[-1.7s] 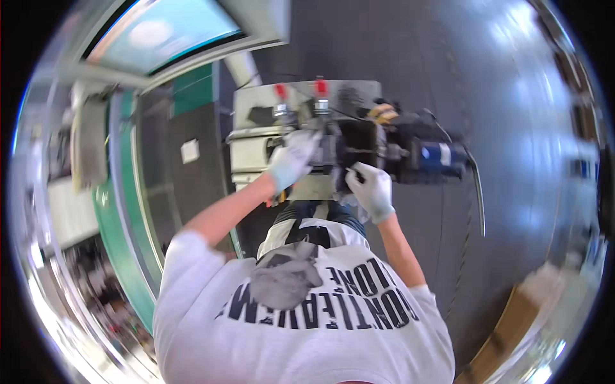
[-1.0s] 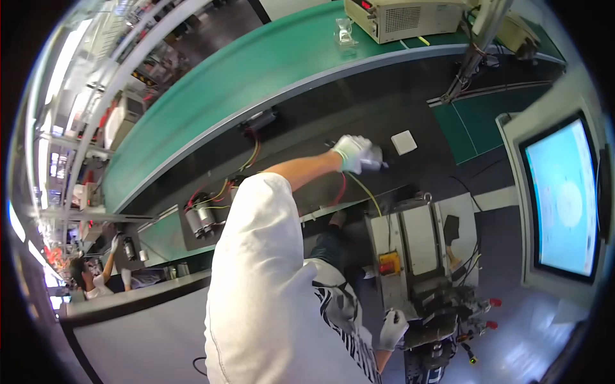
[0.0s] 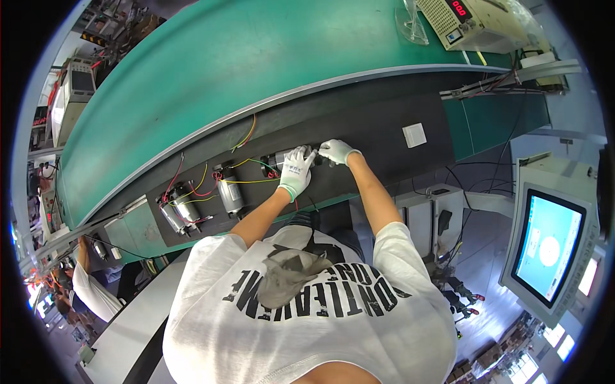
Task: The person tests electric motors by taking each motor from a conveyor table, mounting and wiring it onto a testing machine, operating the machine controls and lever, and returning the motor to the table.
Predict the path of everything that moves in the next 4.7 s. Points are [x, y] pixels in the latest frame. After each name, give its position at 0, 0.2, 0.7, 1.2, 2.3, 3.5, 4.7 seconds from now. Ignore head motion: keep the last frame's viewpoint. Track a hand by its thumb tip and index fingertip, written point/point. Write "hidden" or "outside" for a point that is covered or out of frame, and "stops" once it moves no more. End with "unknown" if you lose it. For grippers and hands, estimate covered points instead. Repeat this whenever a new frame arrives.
grey cylindrical electric motor: [291, 159] [302, 157] [295, 158] [390, 246] [438, 298] stops
red-handled toggle clamp: [478, 298] [478, 298] [478, 298] [478, 298] [471, 275] [473, 288] [473, 288]
left hand: [307, 168]/[313, 148] [287, 158]/[289, 141] [268, 174]/[270, 148] [369, 222]/[394, 212] [406, 269]/[410, 261] [381, 250]/[379, 246] [389, 243]/[391, 238]
right hand: [319, 151]/[324, 156] [327, 146]/[333, 152] [318, 152]/[323, 158] [400, 264]/[395, 264] [484, 274]/[472, 268] [389, 261]/[384, 261] [396, 258]/[393, 261]

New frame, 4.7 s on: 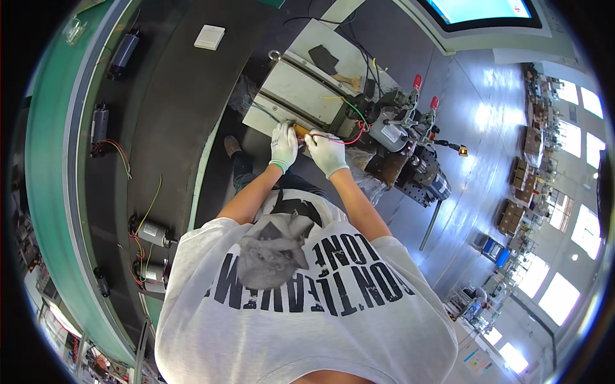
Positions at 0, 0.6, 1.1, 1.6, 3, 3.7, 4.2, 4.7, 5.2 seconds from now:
left hand: [292, 130]/[292, 124] [297, 135]/[293, 126] [296, 153]/[294, 142] [297, 162]/[296, 154] [324, 129]/[331, 103] [314, 159]/[315, 153] [214, 56]/[205, 39] [205, 98]/[199, 83] [205, 218]/[193, 218]
right hand: [307, 137]/[312, 141] [306, 132]/[311, 135] [304, 149]/[307, 154] [303, 155]/[306, 160] [321, 159]/[322, 158] [330, 153]/[320, 157] [321, 160]/[320, 166] [308, 162]/[314, 160] [271, 164]/[271, 161]

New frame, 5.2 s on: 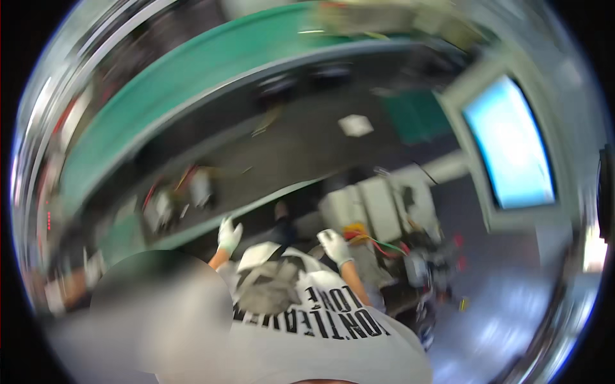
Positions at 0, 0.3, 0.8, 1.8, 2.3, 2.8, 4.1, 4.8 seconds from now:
left hand: [239, 224]/[231, 215] [212, 263]/[206, 261] [199, 246]/[195, 246] [217, 278]/[214, 282] [205, 247]/[202, 246] [212, 227]/[209, 221] [360, 172]/[363, 168] [382, 219]/[395, 218]
right hand: [320, 234]/[320, 234] [289, 228]/[289, 229] [203, 173]/[221, 161] [205, 199]/[210, 178] [227, 180]/[223, 172] [294, 236]/[297, 236] [325, 263]/[318, 267] [387, 252]/[384, 255]

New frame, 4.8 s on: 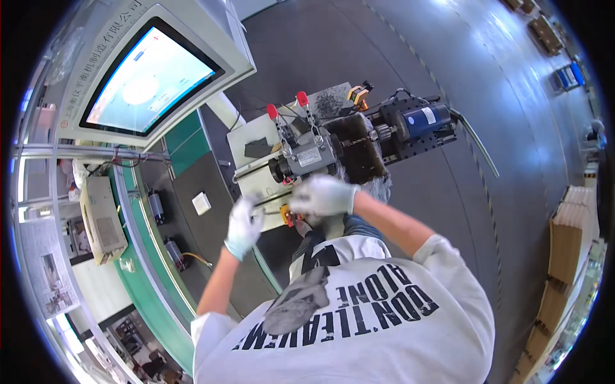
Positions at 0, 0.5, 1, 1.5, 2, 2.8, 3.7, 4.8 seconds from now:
grey cylindrical electric motor: [307, 158] [307, 158] [312, 157] [309, 157] [313, 153] [225, 276] [197, 274] [197, 274]
left hand: [262, 206]/[260, 192] [276, 100]/[266, 109] [279, 173]/[274, 157] [282, 177]/[281, 161] [322, 159]/[320, 147] [225, 274]/[215, 274] [270, 331]/[266, 334] [271, 330]/[260, 327]
right hand: [293, 202]/[303, 196] [281, 88]/[294, 83] [365, 171]/[368, 172] [350, 151]/[354, 148] [336, 150]/[342, 149] [299, 217]/[305, 218] [263, 275]/[266, 272] [269, 313]/[272, 304]

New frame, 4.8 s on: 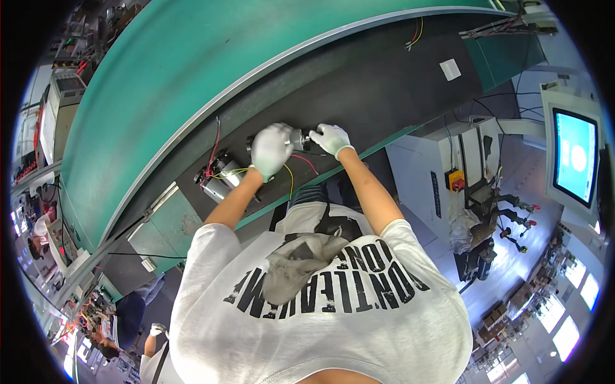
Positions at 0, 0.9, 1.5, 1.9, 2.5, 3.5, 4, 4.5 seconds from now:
grey cylindrical electric motor: [287, 141] [434, 183] [495, 212] stops
red-handled toggle clamp: [531, 223] [531, 223] [531, 223] [514, 213] hidden [524, 216] stops
left hand: [284, 141]/[286, 124] [404, 163]/[430, 153] [483, 186]/[498, 186] [482, 190]/[498, 182] [463, 218]/[463, 210] [449, 190]/[448, 184] [447, 170]/[447, 166] [453, 193]/[454, 189]
right hand: [311, 134]/[319, 135] [443, 200]/[440, 202] [491, 231]/[493, 227] [520, 199]/[516, 200] [524, 184]/[521, 183] [459, 193]/[454, 199] [466, 186]/[462, 194] [467, 197]/[461, 195]

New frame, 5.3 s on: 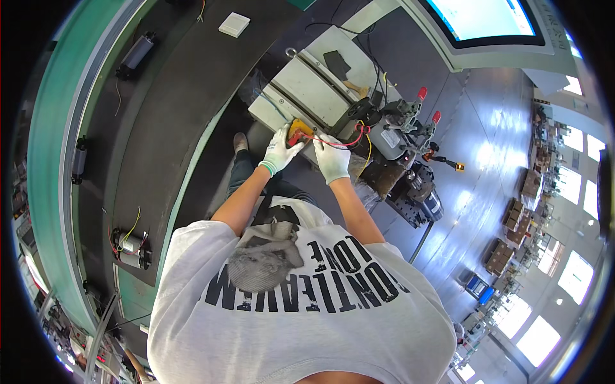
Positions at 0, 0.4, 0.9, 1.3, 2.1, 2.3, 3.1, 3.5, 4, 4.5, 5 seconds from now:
grey cylindrical electric motor: [132, 246] [132, 246] [132, 246] [132, 246] [134, 240] [134, 234] [131, 209] [128, 219] [140, 212] [141, 163] hidden
left hand: [302, 144]/[288, 123] [298, 144]/[287, 122] [162, 180]/[156, 183] [226, 257]/[230, 260] [139, 232]/[146, 240] [139, 221]/[144, 229] [145, 197]/[152, 191] [146, 225]/[129, 226] [155, 213]/[139, 201] [141, 174]/[137, 162] [214, 72]/[211, 52]
right hand: [316, 138]/[320, 141] [303, 145]/[309, 145] [237, 88]/[244, 73] [228, 44]/[247, 30] [157, 142]/[158, 126] [151, 166]/[149, 154] [139, 203]/[128, 196] [164, 206]/[156, 196] [172, 212]/[168, 204] [204, 175]/[205, 163] [296, 140]/[290, 147]

